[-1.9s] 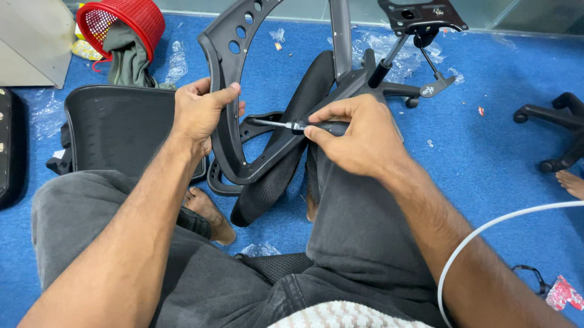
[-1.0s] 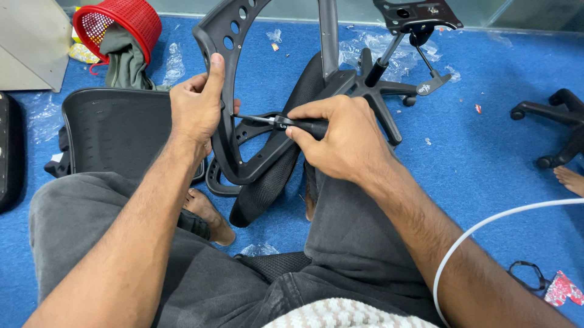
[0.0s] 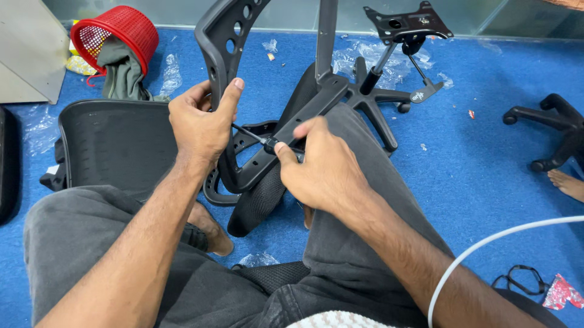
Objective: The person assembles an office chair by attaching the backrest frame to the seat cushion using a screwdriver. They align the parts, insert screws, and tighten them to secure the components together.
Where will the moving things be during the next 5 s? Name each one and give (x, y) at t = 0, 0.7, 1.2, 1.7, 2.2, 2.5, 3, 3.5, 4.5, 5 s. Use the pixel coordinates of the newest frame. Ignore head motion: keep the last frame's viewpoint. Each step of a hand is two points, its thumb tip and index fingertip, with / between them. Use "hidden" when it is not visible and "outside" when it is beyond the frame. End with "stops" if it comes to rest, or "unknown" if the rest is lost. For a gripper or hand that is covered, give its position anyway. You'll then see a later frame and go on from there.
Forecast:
black plastic chair frame with holes: (224, 69) (219, 67) (220, 67) (216, 69) (213, 62) (209, 65) (211, 65) (210, 65) (211, 65) (218, 71)
black-handled screwdriver: (273, 146) (278, 123) (279, 118) (276, 123) (266, 123) (262, 126) (266, 124) (268, 125) (271, 130) (269, 114)
left hand: (238, 82)/(234, 89) (236, 83)/(228, 91) (234, 82)/(227, 92) (231, 80)/(225, 95) (220, 71)/(224, 97) (207, 70)/(219, 98) (212, 72)/(220, 98) (217, 71)/(221, 94) (217, 77)/(220, 99) (208, 69)/(225, 101)
right hand: (280, 154)/(298, 144) (289, 130)/(297, 121) (293, 119)/(304, 104) (292, 115)/(301, 113) (286, 115)/(298, 115) (277, 133)/(294, 123) (286, 118)/(308, 131) (295, 108)/(316, 142) (292, 118)/(317, 148) (289, 131)/(282, 98)

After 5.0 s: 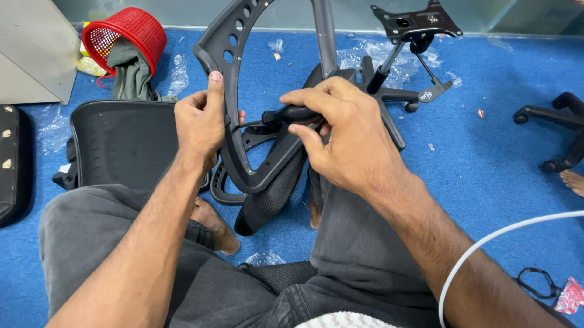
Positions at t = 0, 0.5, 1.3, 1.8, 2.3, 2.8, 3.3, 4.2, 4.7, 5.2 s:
black plastic chair frame with holes: (225, 76) (233, 74) (230, 73) (232, 70) (230, 77) (234, 68) (238, 69) (228, 70) (228, 73) (209, 87)
black-handled screwdriver: (276, 117) (281, 117) (282, 131) (282, 133) (292, 123) (286, 133) (284, 137) (286, 138) (282, 136) (297, 150)
left hand: (216, 74)/(232, 104) (239, 83)/(242, 102) (234, 80)/(242, 99) (230, 75)/(240, 100) (238, 81)/(246, 91) (246, 86)/(249, 85) (248, 90)/(251, 86) (243, 92)/(242, 87) (240, 94)/(242, 90) (219, 95)/(222, 99)
right hand: (296, 134)/(288, 101) (295, 123)/(295, 101) (293, 128)/(306, 112) (298, 140)/(320, 139) (306, 126)/(305, 110) (291, 136)/(313, 127) (298, 126)/(308, 143) (291, 150)/(298, 138) (291, 130)/(299, 149) (311, 153)/(315, 152)

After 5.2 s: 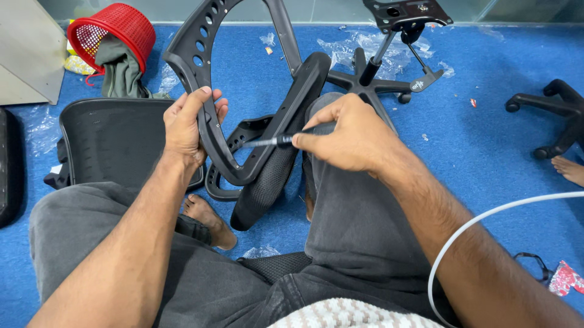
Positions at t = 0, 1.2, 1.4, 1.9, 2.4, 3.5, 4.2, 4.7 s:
black plastic chair frame with holes: (195, 79) (194, 75) (194, 76) (195, 72) (193, 75) (206, 70) (206, 68) (191, 87)
black-handled screwdriver: (286, 140) (276, 156) (274, 157) (274, 152) (278, 152) (273, 156) (276, 159) (292, 132)
left hand: (205, 88)/(209, 92) (209, 85)/(212, 88) (209, 85)/(212, 88) (212, 83)/(212, 87) (210, 83)/(212, 87) (225, 87)/(224, 86) (228, 87)/(227, 85) (207, 113)/(208, 106)
right hand: (300, 142)/(304, 142) (283, 163)/(288, 153) (283, 164)/(287, 154) (285, 163)/(277, 141) (293, 162)/(288, 145) (279, 157)/(291, 153) (284, 148)/(302, 159) (305, 130)/(316, 132)

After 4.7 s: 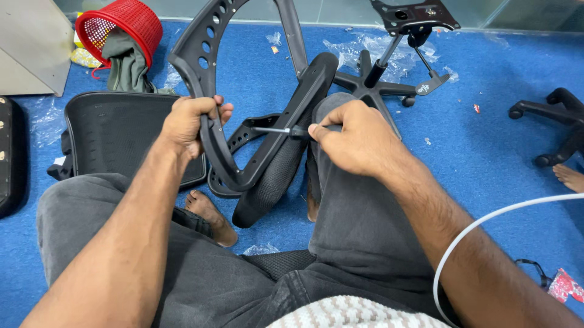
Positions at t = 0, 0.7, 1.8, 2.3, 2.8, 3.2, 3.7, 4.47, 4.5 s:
black plastic chair frame with holes: (201, 84) (195, 89) (208, 80) (213, 77) (214, 76) (218, 78) (214, 75) (208, 77) (208, 79)
black-handled screwdriver: (300, 132) (294, 110) (283, 82) (295, 75) (302, 80) (300, 93) (299, 87) (290, 75) (287, 78)
left hand: (216, 110)/(217, 103) (205, 100)/(213, 75) (223, 107)/(227, 62) (231, 108)/(236, 66) (233, 110)/(235, 61) (236, 114)/(234, 61) (233, 107)/(233, 62) (233, 109)/(232, 72) (232, 109)/(232, 71)
right hand: (313, 130)/(324, 133) (307, 113)/(306, 114) (292, 89)/(295, 82) (306, 85)/(308, 68) (315, 93)/(317, 85) (315, 93)/(313, 106) (306, 86)/(310, 97) (307, 87)/(314, 76) (300, 87)/(308, 74)

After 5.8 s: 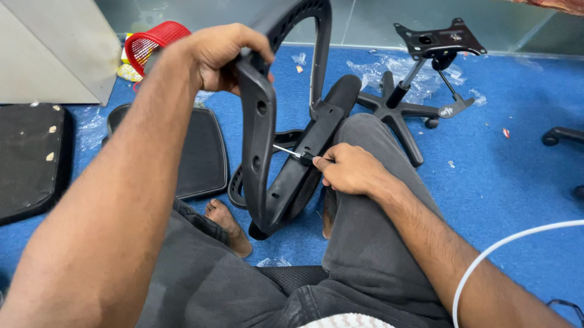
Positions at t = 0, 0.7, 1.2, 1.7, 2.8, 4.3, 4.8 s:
black plastic chair frame with holes: (259, 102) (255, 107) (246, 147) (245, 180) (245, 178) (250, 177) (253, 186)
black-handled screwdriver: (308, 159) (327, 128) (349, 78) (357, 89) (352, 90) (358, 100) (367, 85)
left hand: (270, 54)/(267, 67) (283, 46)/(272, 38) (274, 80)/(268, 57) (280, 103)/(269, 88) (283, 97)/(274, 85) (286, 94)/(273, 81) (287, 102)/(271, 89)
right hand: (316, 161)/(326, 176) (337, 130)/(333, 145) (365, 84)/(361, 85) (378, 93)/(375, 89) (371, 93)/(369, 83) (366, 108)/(365, 103) (384, 77)/(388, 81)

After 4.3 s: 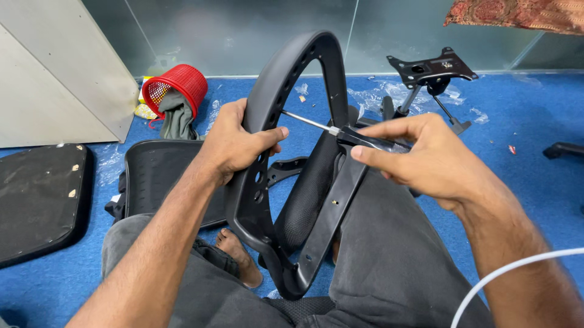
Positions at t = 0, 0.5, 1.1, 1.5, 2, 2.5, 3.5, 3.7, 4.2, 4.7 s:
black plastic chair frame with holes: (254, 214) (257, 223) (255, 223) (255, 228) stops
black-handled screwdriver: (350, 138) (357, 124) (340, 139) (328, 141) (324, 143) (329, 138) (323, 135) (319, 146) (321, 143) (321, 137)
left hand: (284, 135)/(271, 123) (285, 142)/(270, 130) (278, 147)/(264, 137) (273, 151)/(261, 143) (271, 150)/(259, 145) (273, 152)/(261, 146) stops
right hand: (358, 145)/(358, 139) (372, 117)/(376, 120) (355, 138)/(351, 144) (348, 141)/(351, 142) (348, 155)/(354, 152) (355, 121)/(361, 145) (343, 140)/(346, 134) (341, 138)/(350, 162) (345, 128)/(353, 148) (338, 142)/(342, 137)

